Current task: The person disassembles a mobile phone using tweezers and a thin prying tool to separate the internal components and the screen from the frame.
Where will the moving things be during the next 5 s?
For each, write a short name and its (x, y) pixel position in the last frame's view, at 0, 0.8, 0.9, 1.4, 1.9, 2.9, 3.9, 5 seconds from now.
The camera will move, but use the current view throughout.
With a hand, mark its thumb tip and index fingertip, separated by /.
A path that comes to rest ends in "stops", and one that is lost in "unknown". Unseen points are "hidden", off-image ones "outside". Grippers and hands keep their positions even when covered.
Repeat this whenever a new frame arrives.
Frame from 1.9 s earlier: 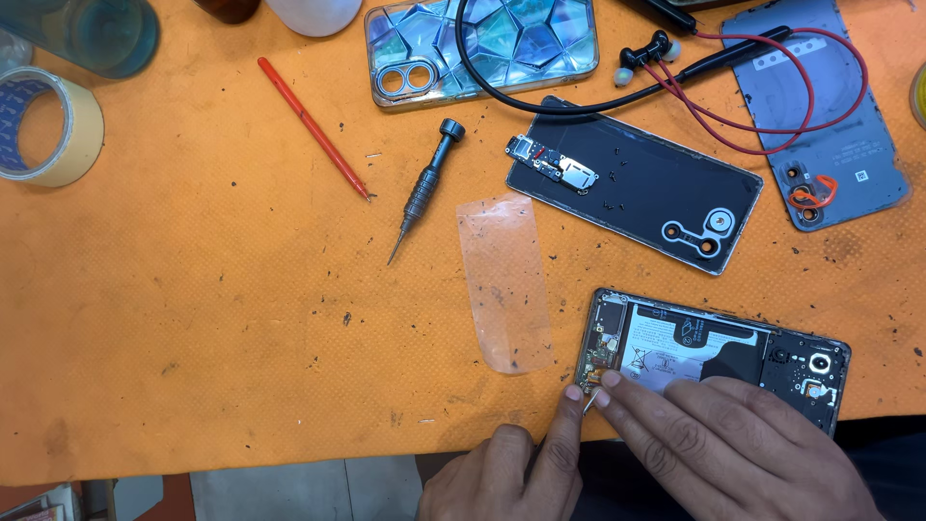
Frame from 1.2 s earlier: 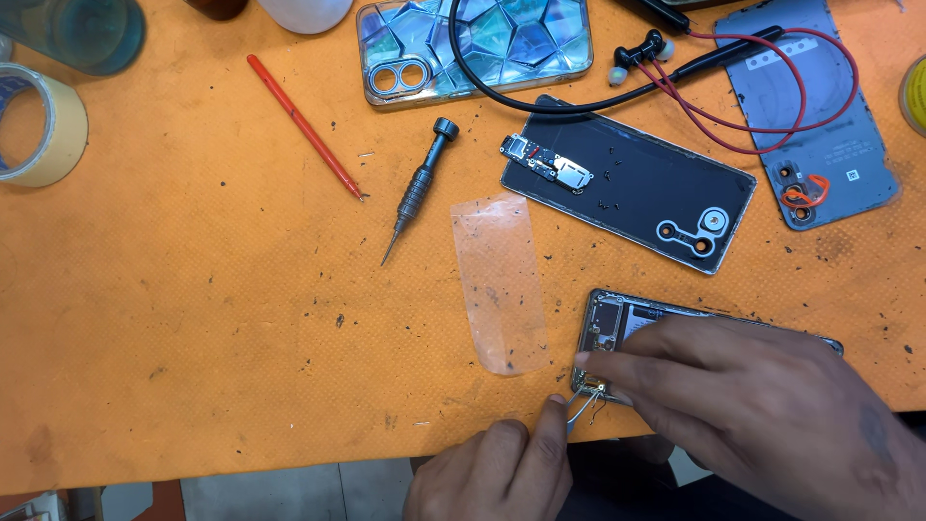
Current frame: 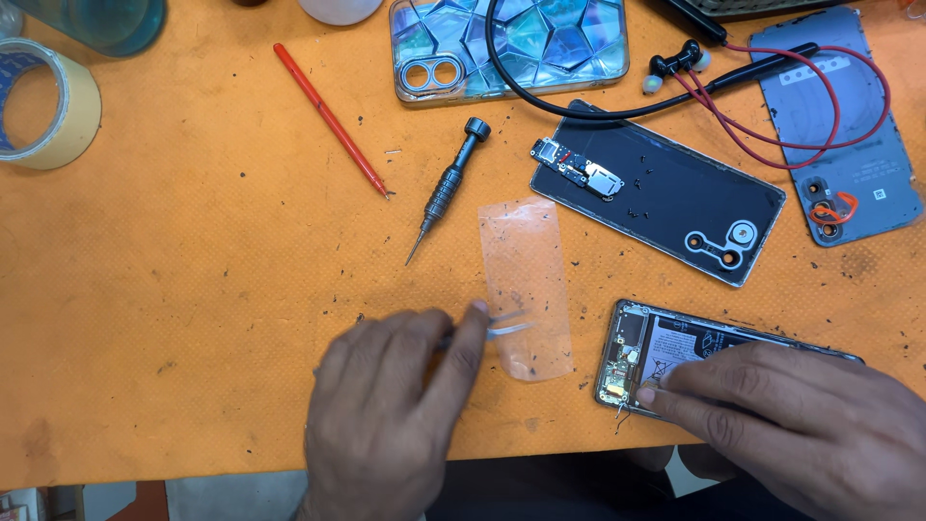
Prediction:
opened phone with exposed battery: (723, 370) (719, 376) (707, 380) (735, 392) (847, 374) (899, 398) (816, 396) (868, 393)
metal tweezers: (451, 339) (415, 311) stops
small green circuit board: (619, 376) (619, 376) (619, 376) (663, 340) outside (897, 273) (695, 343) (818, 372)
left hand: (456, 370)/(471, 307) (587, 414)/(580, 376) (587, 412)/(591, 376) (609, 400)/(606, 331) (792, 325)/(756, 247) outside (821, 235)/(813, 160) (862, 221)/(858, 196)
right hand: (701, 462)/(650, 396) (706, 440)/(724, 313) (700, 441)/(714, 300) (719, 398)/(748, 338) (863, 383)/(877, 316) (882, 332)/(879, 259) (816, 298)/(845, 246) (836, 392)/(818, 338)

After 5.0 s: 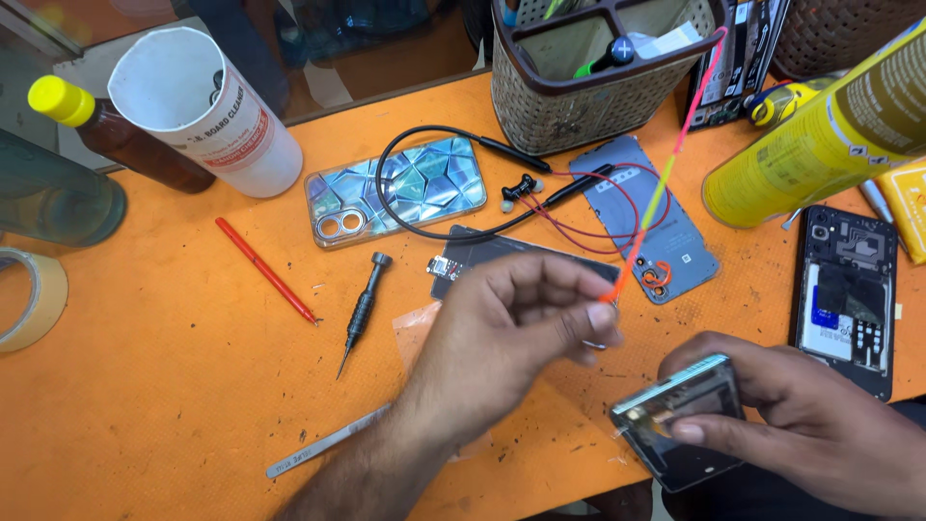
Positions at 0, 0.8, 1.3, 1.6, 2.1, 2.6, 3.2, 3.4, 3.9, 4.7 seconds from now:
opened phone with exposed battery: (684, 427) (705, 413) (701, 411) (693, 406) (693, 408) (678, 402) (556, 407) (546, 427) (535, 422) (532, 422)
SIM ejector pin on neon cord: (660, 191) (677, 217) (675, 217) (671, 214) (668, 214) (707, 73) stops
small green circuit board: (650, 418) (675, 402) (670, 398) (658, 387) (656, 383) (663, 327) (615, 332) (600, 369) (593, 376) (591, 373)
left hand: (599, 313)/(603, 294) (637, 367)/(623, 355) (636, 369)/(620, 364) (627, 363)/(611, 358) (624, 366)/(610, 361) (539, 264)/(527, 226) (553, 405)/(562, 367) (535, 438)/(538, 407) (526, 436)/(523, 405) (530, 438)/(524, 403)
right hand: (681, 431)/(662, 390) (703, 420)/(687, 388) (702, 414)/(683, 384) (693, 406)/(672, 373) (689, 399)/(669, 369) (692, 366)/(668, 331) (641, 383)/(616, 338) (641, 375)/(615, 341) (629, 385)/(614, 342) (613, 387)/(605, 340)

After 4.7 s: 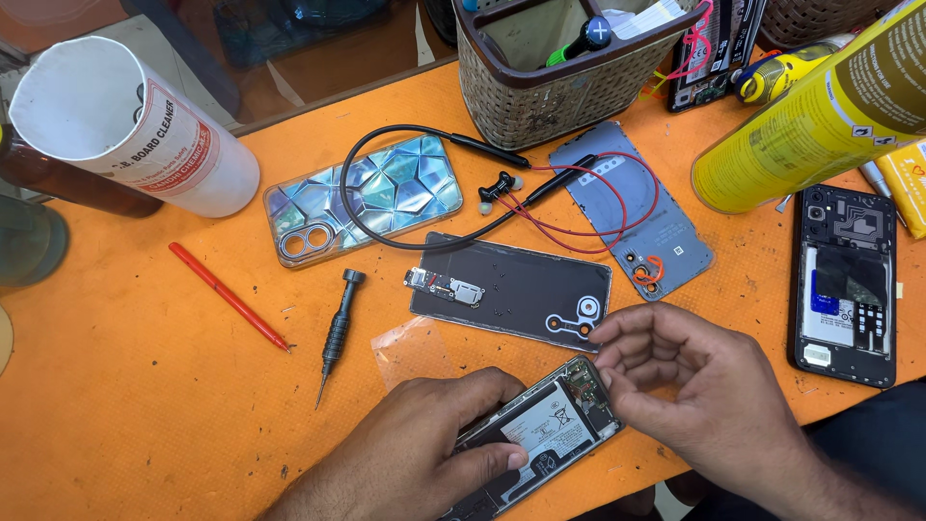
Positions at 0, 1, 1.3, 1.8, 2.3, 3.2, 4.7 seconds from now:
opened phone with exposed battery: (524, 446) (526, 445) (523, 443) (521, 448) (520, 440) (626, 455) (591, 453)
small SIM card tray: (600, 366) (599, 363) (609, 321) (550, 286) stops
small green circuit board: (584, 386) (586, 389) (583, 385) (580, 388) (571, 371) (540, 413) (513, 427)
left hand: (524, 460)/(516, 419) (522, 461)/(517, 418) (523, 461)/(515, 416) (520, 462)/(518, 416) (511, 452)/(505, 410) (443, 417)/(438, 371) outside/(301, 512)
right hand: (610, 392)/(598, 343) (615, 373)/(605, 322) (630, 327)/(620, 305) (553, 292)/(560, 273) (612, 294)/(604, 284) (625, 422)/(598, 388) (617, 508)/(551, 454)

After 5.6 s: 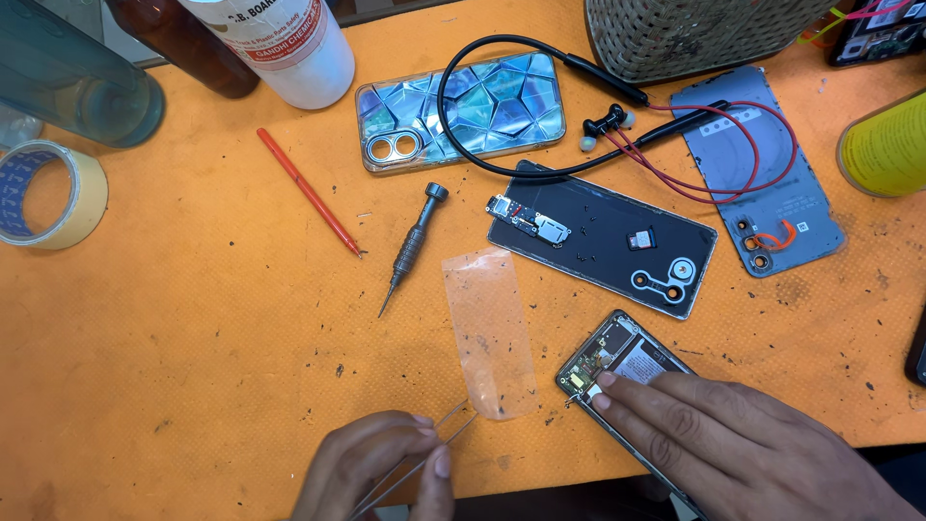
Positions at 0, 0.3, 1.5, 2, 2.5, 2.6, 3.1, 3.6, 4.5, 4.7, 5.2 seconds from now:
metal tweezers: (394, 480) (413, 476) (559, 455) (569, 456) (589, 467) (585, 465) (562, 464) (559, 449) (578, 465) (579, 465) (517, 447)
left hand: (436, 448)/(416, 438) (438, 454)/(418, 448) (579, 475)/(564, 465) (580, 471)/(570, 459) (587, 466)/(602, 459) (587, 451)/(601, 445) (577, 471)/(580, 458) (574, 475)/(574, 452) outside/(597, 439) (614, 516)/(596, 438) (555, 481)/(553, 441)

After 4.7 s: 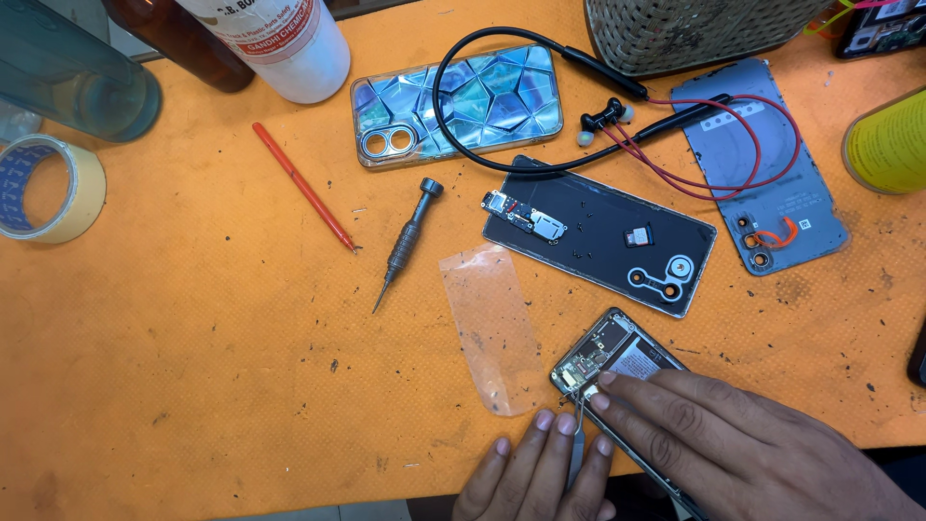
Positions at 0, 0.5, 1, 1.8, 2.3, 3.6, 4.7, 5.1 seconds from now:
opened phone with exposed battery: (654, 412) (655, 415) (651, 415) (658, 414) (698, 393) (720, 377) (729, 383) (731, 383)
metal tweezers: (576, 463) (513, 444) (418, 328) (424, 311) (424, 311) (370, 457) (514, 410) (512, 393)
small green circuit board: (580, 368) (573, 367) (573, 367) (575, 309) (622, 260) stops
left hand: (612, 514)/(594, 435) (552, 478)/(550, 439) (459, 379)/(473, 332) (582, 349)/(560, 320) (648, 319)/(626, 281) (457, 407)/(438, 388) (579, 407)/(566, 392) (574, 390)/(561, 391)
right hand: (671, 493)/(612, 406) (673, 488)/(609, 406) (677, 482)/(617, 410) (645, 489)/(640, 370) (711, 450)/(667, 367) (630, 428)/(631, 406) (643, 436)/(627, 422) (644, 438)/(627, 423)

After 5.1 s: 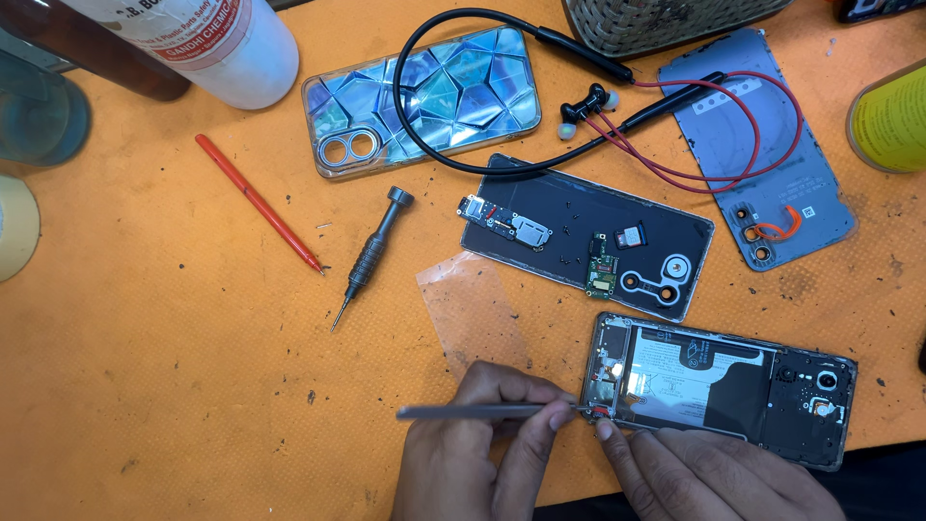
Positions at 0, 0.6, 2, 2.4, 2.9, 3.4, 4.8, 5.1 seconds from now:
opened phone with exposed battery: (718, 391) (719, 392) (711, 392) (715, 391) (712, 391) (714, 391) (806, 479) (684, 368)
metal tweezers: (489, 412) (494, 383) (524, 493) (505, 474) (511, 482) (427, 439) (395, 393) (395, 393)
tiny red rubber piece: (599, 411) (599, 411) (599, 411) (598, 412) (594, 410) (480, 325) stops
left hand: (554, 406)/(542, 406) (554, 394)/(546, 387) (577, 455)/(546, 449) (572, 447)/(548, 433) (574, 444)/(547, 441) (431, 423)/(437, 404) (721, 502)/(760, 472) (684, 420)/(675, 387)
right hand: (629, 450)/(611, 436) (641, 459)/(611, 434) (635, 458)/(608, 433) (627, 462)/(607, 442) (639, 459)/(614, 440) (697, 448)/(677, 416) outside (777, 426)/(793, 328)

